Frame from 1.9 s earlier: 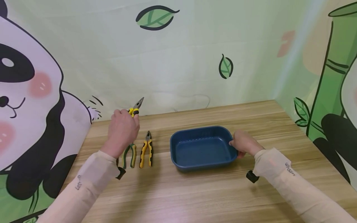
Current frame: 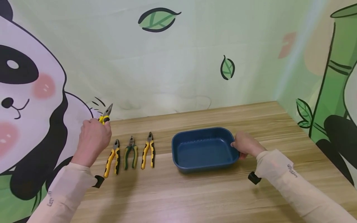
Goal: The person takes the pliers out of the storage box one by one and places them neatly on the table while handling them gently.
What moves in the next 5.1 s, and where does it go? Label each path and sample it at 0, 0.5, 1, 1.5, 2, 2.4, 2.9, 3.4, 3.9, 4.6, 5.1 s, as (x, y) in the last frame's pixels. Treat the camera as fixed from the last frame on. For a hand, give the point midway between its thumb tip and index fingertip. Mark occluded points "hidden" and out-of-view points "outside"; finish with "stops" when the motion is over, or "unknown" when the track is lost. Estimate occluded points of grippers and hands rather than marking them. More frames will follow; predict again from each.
yellow and black needle-nose pliers: (104, 120) (97, 121) (88, 123) (83, 125) (86, 130) (88, 136) (89, 140) (90, 142) (91, 145) (95, 148) (97, 148)
left hand: (107, 124) (99, 125) (91, 127) (88, 129) (89, 133) (92, 139) (92, 143) (94, 145) (94, 147) (100, 150) (102, 151)

